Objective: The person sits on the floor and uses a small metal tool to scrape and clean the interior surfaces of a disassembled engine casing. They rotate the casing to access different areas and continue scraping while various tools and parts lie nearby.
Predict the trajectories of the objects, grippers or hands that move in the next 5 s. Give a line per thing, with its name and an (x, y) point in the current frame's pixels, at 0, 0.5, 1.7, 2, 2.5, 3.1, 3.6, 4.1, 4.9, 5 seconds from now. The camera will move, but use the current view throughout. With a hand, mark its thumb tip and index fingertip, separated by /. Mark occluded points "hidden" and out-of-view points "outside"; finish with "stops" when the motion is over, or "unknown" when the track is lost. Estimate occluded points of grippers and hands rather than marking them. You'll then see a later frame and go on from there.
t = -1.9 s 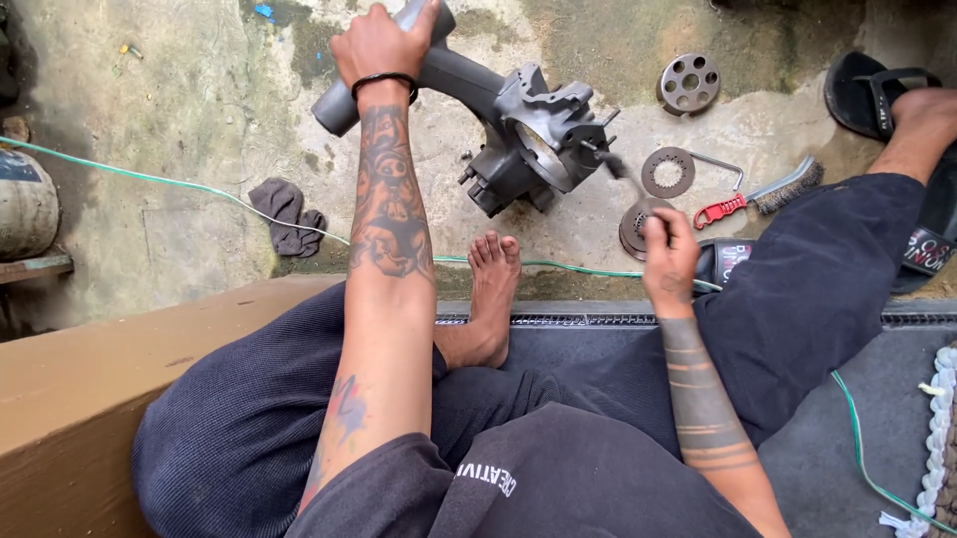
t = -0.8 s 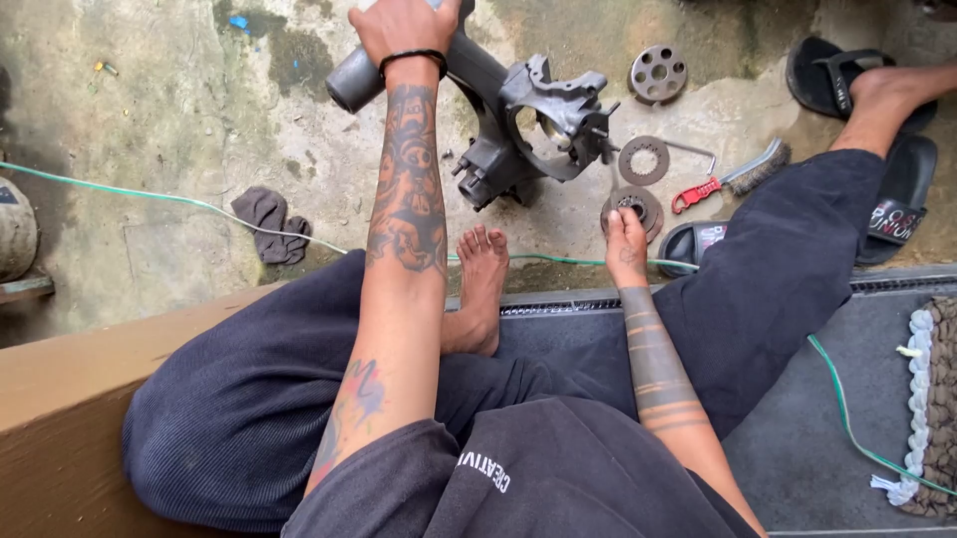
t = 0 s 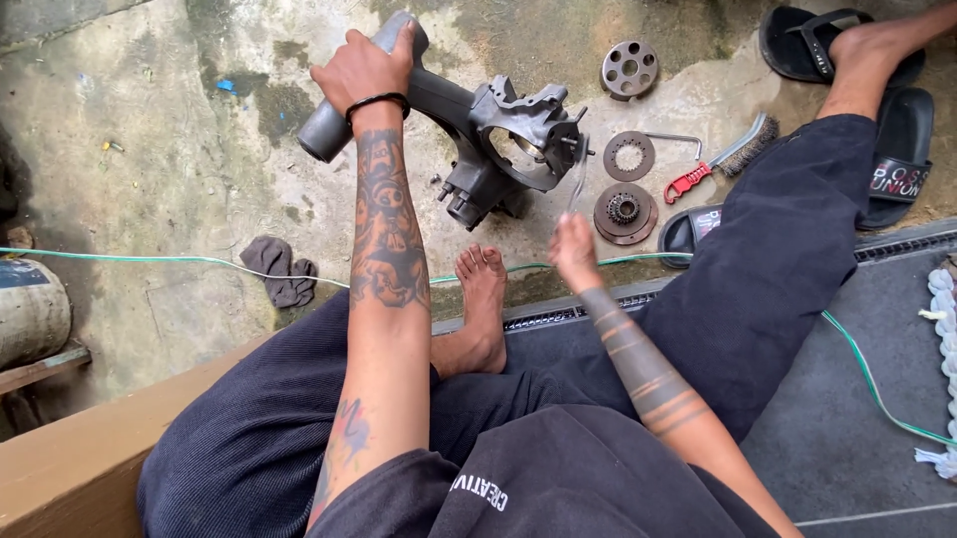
small thin wire brush: (577, 187) (558, 211) (593, 191) (558, 239) (553, 218) (510, 192) (517, 223) (542, 221) (481, 177) (483, 182)
right hand: (567, 221)/(557, 239) (537, 240)/(531, 260) (576, 220)/(567, 235) (552, 256)/(548, 273) (537, 239)/(538, 255) (500, 216)/(498, 228) (508, 246)/(503, 255) (539, 238)/(525, 242) (475, 206)/(484, 204) (486, 215)/(482, 214)

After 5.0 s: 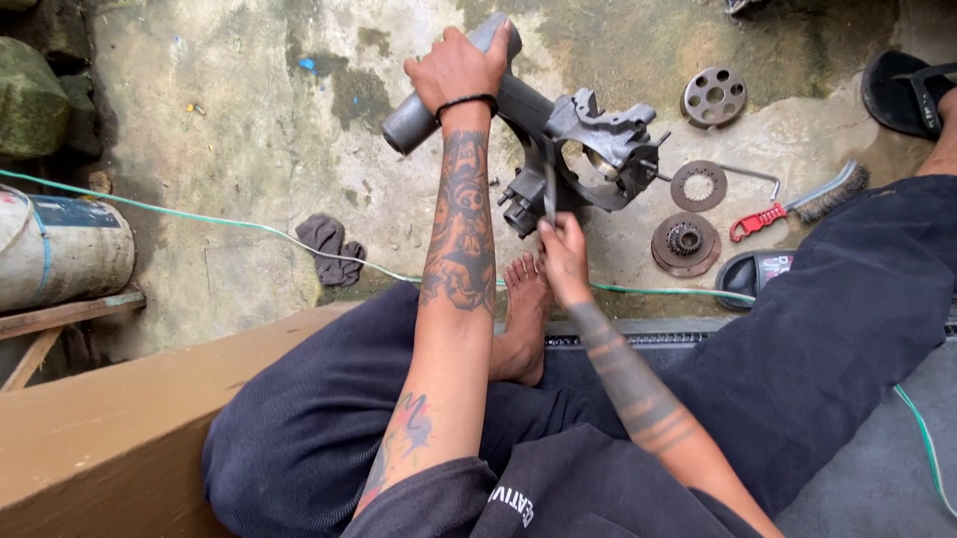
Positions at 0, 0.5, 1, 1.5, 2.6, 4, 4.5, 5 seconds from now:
gray metal engine casing: (537, 126) (539, 128) (536, 126) (534, 126) (543, 150) (568, 190) (575, 183) (562, 161)
small thin wire brush: (549, 191) (559, 210) (599, 228) (587, 214) (619, 191) (682, 189) (663, 200) (651, 177)
left hand: (509, 26)/(459, 54) (505, 30)/(457, 56) (503, 24)/(454, 51) (503, 26)/(454, 52) (519, 113)/(459, 124) (551, 205)/(508, 156) (568, 212)/(535, 155) (543, 202)/(486, 138)
right hand: (547, 225)/(542, 224) (543, 233)/(542, 234) (583, 249)/(587, 250) (590, 236)/(575, 223) (619, 217)/(609, 217) (675, 217)/(664, 216) (659, 227)/(650, 226) (650, 206)/(652, 168)

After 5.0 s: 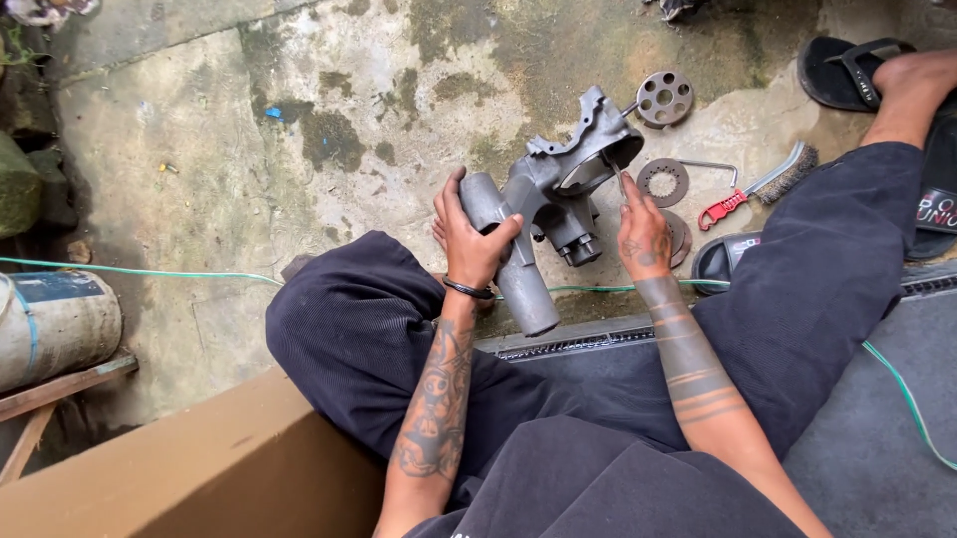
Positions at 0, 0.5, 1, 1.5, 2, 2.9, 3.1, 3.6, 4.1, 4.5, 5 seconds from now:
small thin wire brush: (622, 184) (613, 190) (604, 189) (598, 201) (607, 197) (594, 173) (595, 172) (603, 167) (604, 173) (598, 196) (596, 198)
right hand: (625, 211)/(622, 175) (614, 209)/(615, 180) (606, 215)/(605, 181) (602, 213)/(598, 183) (611, 234)/(607, 198) (601, 209)/(594, 175) (603, 212)/(595, 177) (606, 198)/(600, 166) (608, 211)/(605, 174) (603, 234)/(599, 199) (600, 226)/(597, 190)

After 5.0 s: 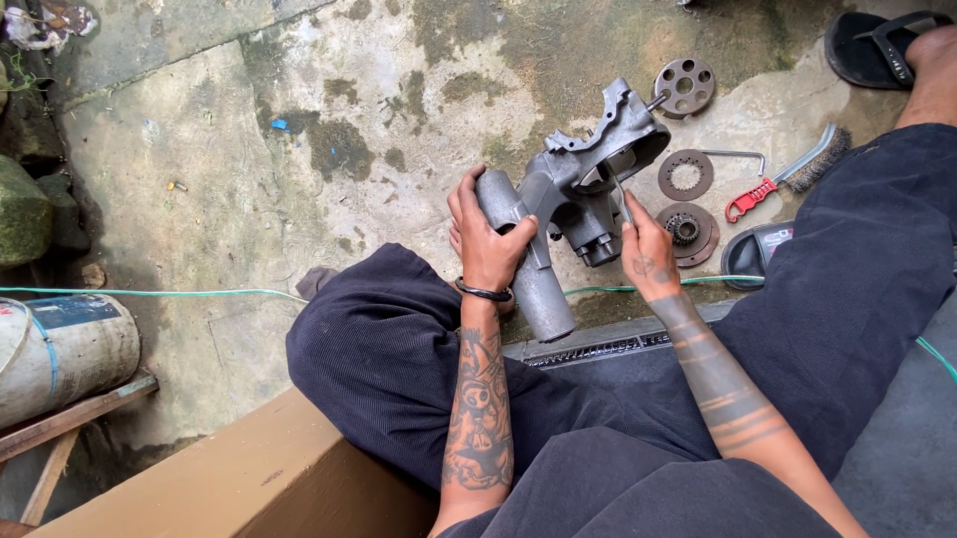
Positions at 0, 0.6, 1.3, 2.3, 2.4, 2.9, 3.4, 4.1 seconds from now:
small thin wire brush: (622, 199) (623, 200) (609, 188) (621, 192) (623, 181) (634, 179) (642, 183) (624, 193)
right hand: (627, 227)/(622, 190) (628, 222)/(625, 190) (616, 209)/(613, 179) (632, 222)/(620, 184) (634, 221)/(624, 183) (649, 218)/(640, 185) (650, 209)/(649, 183) (646, 213)/(640, 200)

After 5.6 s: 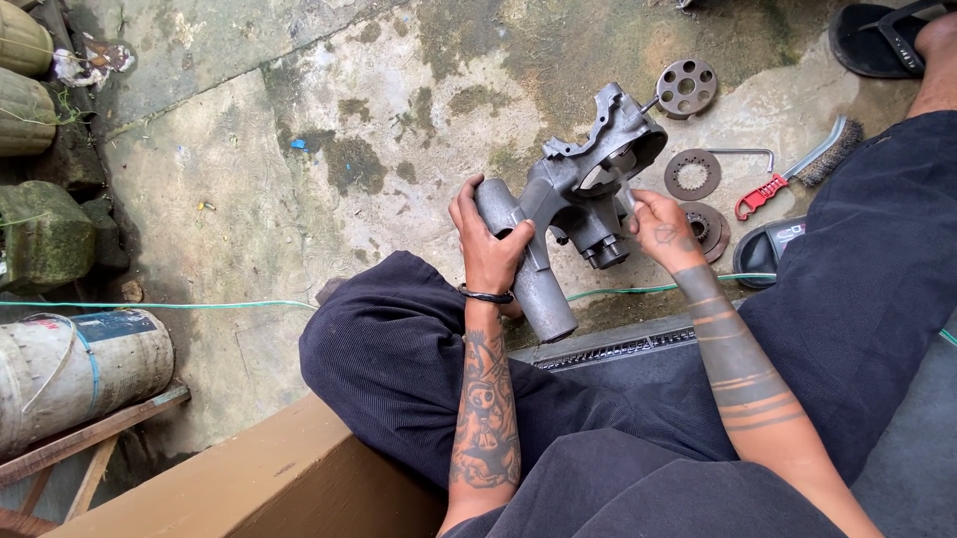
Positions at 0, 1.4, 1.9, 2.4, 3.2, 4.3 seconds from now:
gray metal engine casing: (550, 184) (551, 186) (548, 186) (554, 201) (554, 208) (602, 176)
small thin wire brush: (625, 193) (621, 200) (632, 261) (640, 288) (842, 295) (629, 224)
left hand: (531, 223)/(481, 173) (530, 226)/(479, 176) (529, 223)/(477, 173) (537, 215)/(519, 177) (563, 179)/(518, 132) (634, 162)/(618, 116)
right hand: (638, 207)/(627, 195) (632, 216)/(625, 200) (648, 282)/(639, 266) (672, 313)/(659, 293) (853, 347)/(853, 317) (646, 240)/(635, 208)

